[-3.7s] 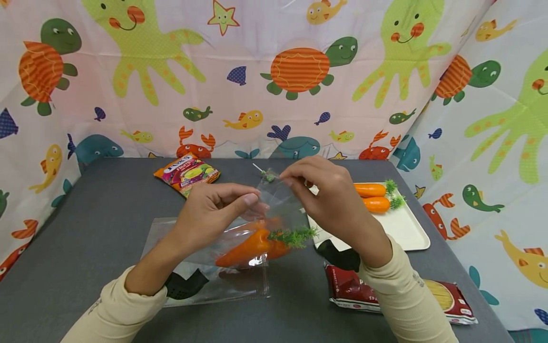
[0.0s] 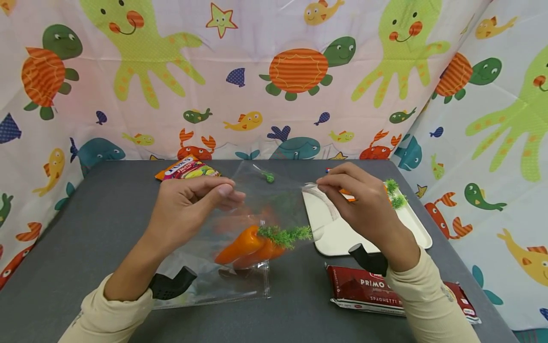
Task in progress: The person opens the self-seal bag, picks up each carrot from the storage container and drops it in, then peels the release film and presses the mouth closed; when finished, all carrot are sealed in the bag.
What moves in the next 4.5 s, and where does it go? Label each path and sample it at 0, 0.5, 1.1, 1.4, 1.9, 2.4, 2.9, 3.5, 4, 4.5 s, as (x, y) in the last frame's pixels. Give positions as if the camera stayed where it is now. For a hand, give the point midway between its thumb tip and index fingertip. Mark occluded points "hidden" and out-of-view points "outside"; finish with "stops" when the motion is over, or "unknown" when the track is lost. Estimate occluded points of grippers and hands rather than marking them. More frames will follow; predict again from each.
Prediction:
clear bag with two carrots: (259, 226) (255, 226) (252, 226) (250, 224) (248, 222) (246, 221) (245, 220) (230, 224) (235, 225) (229, 225)
thin release film strip: (308, 186) (318, 188) (324, 191) (330, 193) (337, 195) (341, 197) (344, 200) (349, 224) (321, 241) (307, 244)
left hand: (238, 190) (235, 189) (229, 187) (225, 186) (221, 184) (217, 184) (215, 184) (209, 186) (206, 186) (202, 184)
right hand: (320, 188) (333, 188) (345, 192) (354, 192) (364, 196) (370, 200) (379, 202) (375, 214) (341, 233) (321, 247)

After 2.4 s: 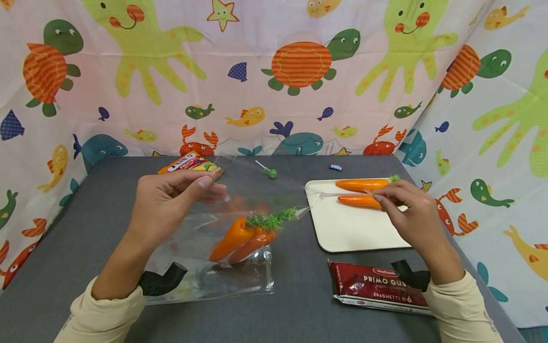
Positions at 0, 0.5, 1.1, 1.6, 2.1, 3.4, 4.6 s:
clear bag with two carrots: (248, 218) (247, 218) (232, 221) (237, 223) (231, 222) stops
thin release film strip: (344, 194) (347, 197) (352, 221) (324, 238) (309, 241) (307, 254) (309, 263)
left hand: (219, 181) (217, 182) (210, 184) (208, 183) (203, 181) (206, 180) (208, 179)
right hand: (374, 197) (382, 199) (379, 211) (344, 230) (324, 244) (320, 260) (331, 230)

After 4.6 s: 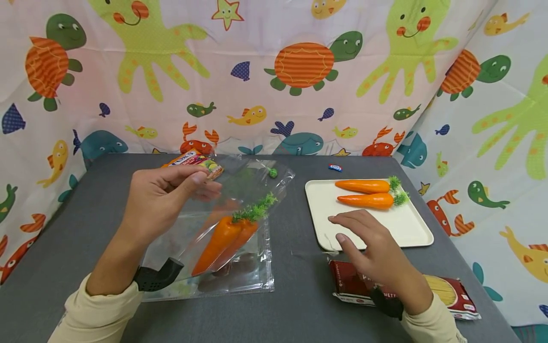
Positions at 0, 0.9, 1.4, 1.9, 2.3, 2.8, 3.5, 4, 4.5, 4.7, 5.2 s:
clear bag with two carrots: (235, 221) (245, 226) (245, 225) (251, 222) (263, 212) (272, 225) (271, 222) (270, 221) (268, 221) stops
left hand: (213, 176) (225, 181) (225, 180) (224, 178) (216, 177) (214, 181) (220, 187) (220, 182) (218, 185) (217, 185) (214, 192)
right hand: (333, 229) (301, 202) (297, 203) (301, 201) (312, 194) (324, 193) (321, 192) (320, 191) (324, 190) (324, 191) (326, 199)

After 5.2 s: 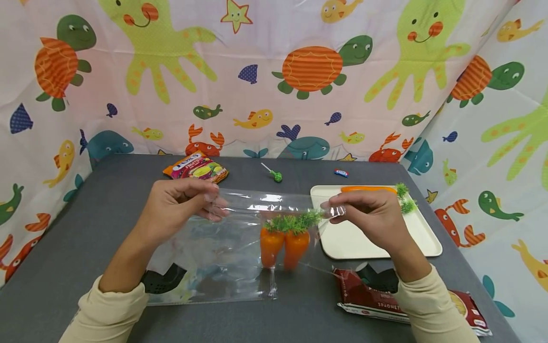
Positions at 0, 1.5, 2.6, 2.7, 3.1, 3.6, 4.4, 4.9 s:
clear bag with two carrots: (272, 230) (278, 230) (275, 233) (275, 233) (275, 235) (267, 231) (239, 218) (201, 215)
left hand: (221, 197) (222, 197) (236, 198) (240, 204) (252, 224) (249, 225) (214, 201) (176, 192)
right hand: (335, 206) (335, 196) (309, 207) (308, 208) (304, 218) (294, 235) (260, 219) (229, 215)

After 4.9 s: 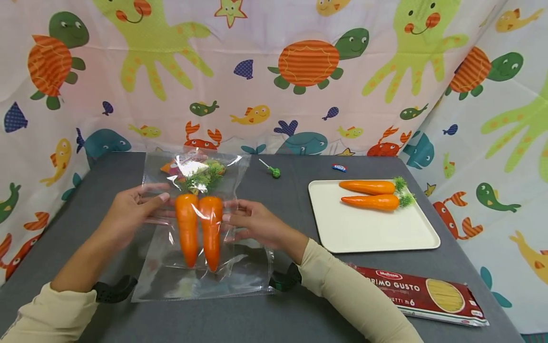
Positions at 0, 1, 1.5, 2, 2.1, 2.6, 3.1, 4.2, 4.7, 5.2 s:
clear bag with two carrots: (197, 212) (121, 230) (107, 242) stops
empty clear self-seal bag: (207, 259) (207, 259) (207, 259) (207, 259) (207, 259) (207, 259) (207, 259) (207, 259) (216, 249) (220, 251)
left hand: (173, 190) (99, 207) unknown
right hand: (226, 212) (153, 236) (144, 245) (167, 226) (176, 220) (219, 211) (264, 221) (270, 253) (274, 252) (273, 249)

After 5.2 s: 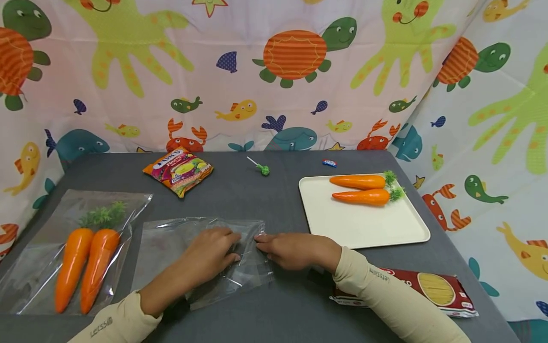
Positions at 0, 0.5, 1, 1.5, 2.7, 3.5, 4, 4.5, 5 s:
empty clear self-seal bag: (205, 259) (203, 256) (206, 258) (213, 258) (216, 257) stops
orange toy carrot with green top: (365, 197) (365, 197) (365, 197) (365, 197) (365, 197) (364, 196) (363, 194) (361, 196) (348, 202)
left hand: (243, 247) (238, 241) (233, 241) (235, 239) (237, 236) (237, 237) (237, 237) (237, 236) (237, 232)
right hand: (264, 250) (265, 249) (271, 248) (279, 242) (338, 195) (374, 191) (378, 196) (376, 200) (363, 203)

